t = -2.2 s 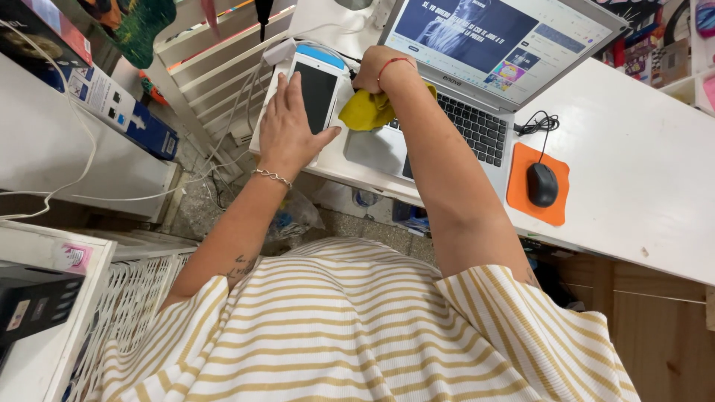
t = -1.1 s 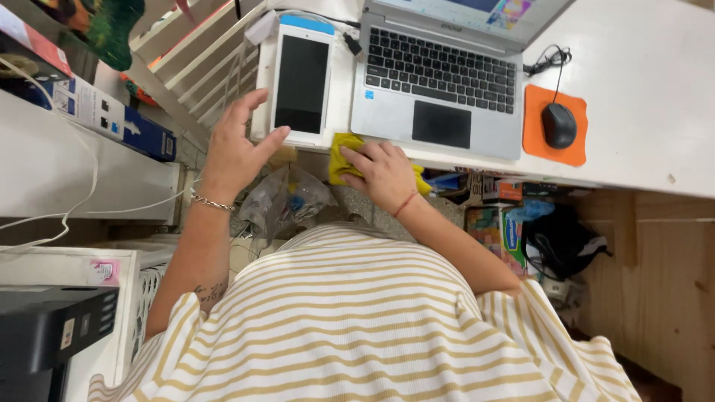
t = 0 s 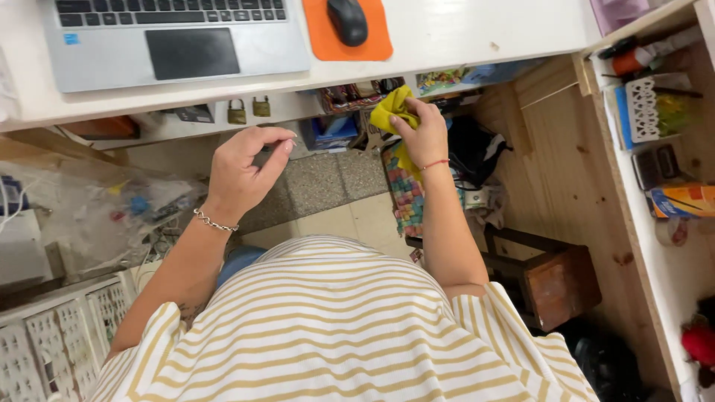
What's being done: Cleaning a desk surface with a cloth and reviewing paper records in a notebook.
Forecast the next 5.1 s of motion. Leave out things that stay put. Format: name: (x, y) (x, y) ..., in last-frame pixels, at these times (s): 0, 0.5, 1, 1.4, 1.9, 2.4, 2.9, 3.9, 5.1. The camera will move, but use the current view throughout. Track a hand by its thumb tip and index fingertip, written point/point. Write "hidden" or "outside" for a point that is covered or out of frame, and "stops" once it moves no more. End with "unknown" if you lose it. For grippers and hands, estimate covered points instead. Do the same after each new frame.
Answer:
yellow cleaning cloth: (393, 114) (429, 37) (464, 23) outside (529, 18) (549, 21) (413, 6) outside outside
left hand: (293, 141)/(294, 135) (395, 99)/(400, 93) (473, 67)/(478, 61) (543, 53)/(548, 48) (579, 53)/(584, 49) (560, 48)/(564, 44) (485, 40)/(490, 33) (432, 59)/(433, 50) outside
right hand: (391, 117)/(407, 99) (426, 58)/(424, 39) (447, 34)/(447, 16) (489, 3)/outside (504, 37)/(519, 9) (533, 25)/(540, 3) (401, 32)/outside (407, 12)/outside outside

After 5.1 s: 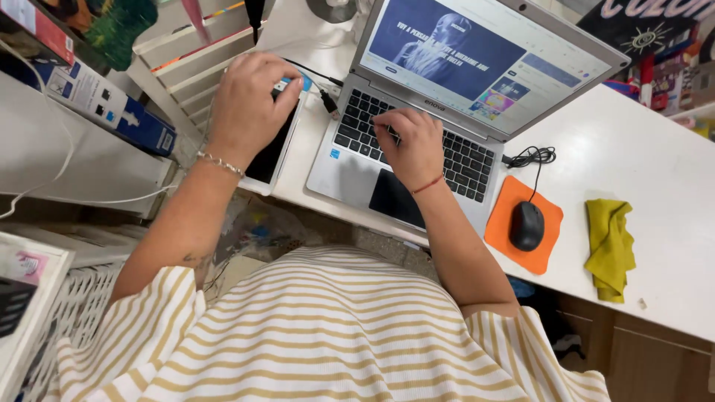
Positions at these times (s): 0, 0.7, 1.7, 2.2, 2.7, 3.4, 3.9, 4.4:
yellow cleaning cloth: (609, 246) (609, 246) (609, 246) (609, 246) (609, 246) (604, 235) (597, 181) (703, 302)
left hand: (297, 82)/(296, 82) (330, 84)/(333, 86) (323, 82)/(331, 83) (342, 89)/(348, 98) (469, 230)/(469, 217) (508, 306)/(533, 264) (583, 292)/(582, 280) (628, 303)/(632, 300)
right hand: (378, 127)/(375, 124) (361, 91)/(361, 88) (358, 95)/(358, 95) (374, 128)/(375, 123) (504, 213)/(507, 204) (580, 245)/(620, 229) (571, 188)/(579, 166) (666, 288)/(694, 287)

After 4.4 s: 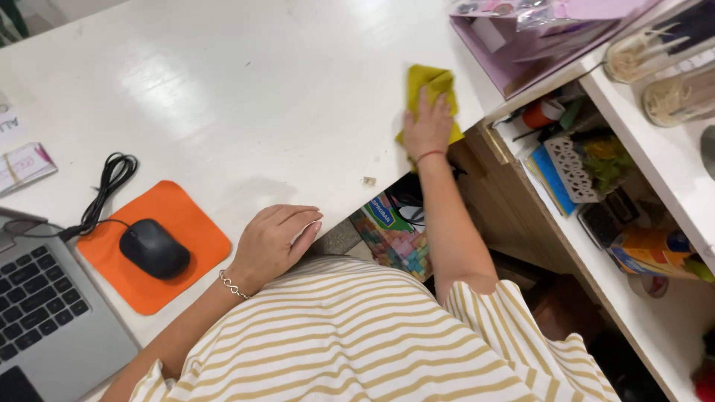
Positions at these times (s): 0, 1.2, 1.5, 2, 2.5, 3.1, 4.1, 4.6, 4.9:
yellow cleaning cloth: (430, 103) (609, 305) (679, 337) (678, 327) (689, 337) stops
left hand: (317, 227)/(321, 218) (572, 336)/(574, 331) (600, 346)/(605, 343) (623, 345)/(622, 343) outside outside outside outside outside
right hand: (406, 113)/(423, 87) (598, 310)/(625, 292) (664, 339)/(692, 335) (647, 313)/(659, 311) outside outside outside outside outside

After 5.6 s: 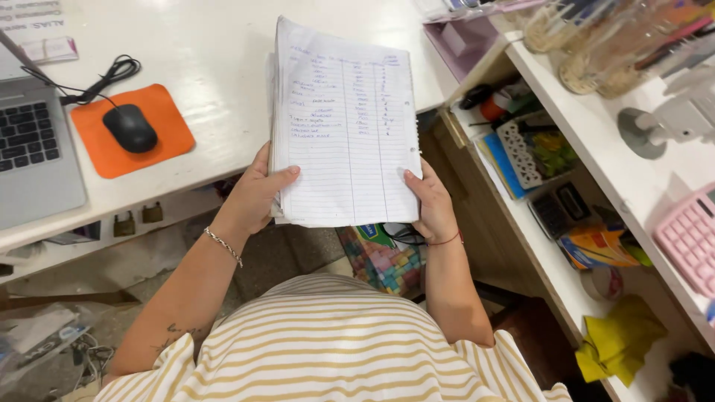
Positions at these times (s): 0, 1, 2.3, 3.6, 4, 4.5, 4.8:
handwritten paper notebook: (346, 125) (264, 83) hidden hidden (258, 91) stops
pink calculator: (693, 237) (693, 237) (693, 237) (640, 192) (463, 120) (354, 72) (354, 57)
left hand: (299, 170)/(287, 136) (229, 122)/(206, 109) (575, 268)/(589, 257) (573, 205)/(578, 173) (423, 155)/(414, 128) (330, 91)/(320, 77) (339, 78)/(325, 61)
right hand: (405, 169)/(404, 149) (318, 110)/(328, 87) (639, 304)/(648, 298) (595, 267)/(668, 254) (466, 198)/(504, 161) (360, 117)/(388, 84) (372, 79)/(389, 64)

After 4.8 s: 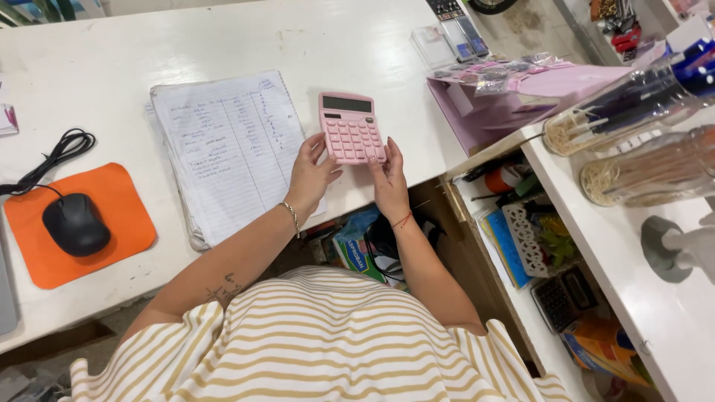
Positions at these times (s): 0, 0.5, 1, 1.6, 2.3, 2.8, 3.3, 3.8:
pink calculator: (351, 128) (342, 98) (344, 105) stops
blue pen: outside outside outside outside outside (556, 364) (359, 292) (313, 244)
left hand: (333, 156)/(319, 133) (340, 138)/(324, 110) (403, 193)/(411, 167) (550, 353)/(559, 351) outside (563, 369)/(571, 368) (360, 326)/(360, 306) (225, 250)/(208, 215)
right hand: (370, 159)/(390, 138) (365, 114)/(381, 101) (403, 194)/(421, 166) (611, 374)/(622, 372) outside outside (349, 325)/(359, 326) (298, 225)/(316, 194)

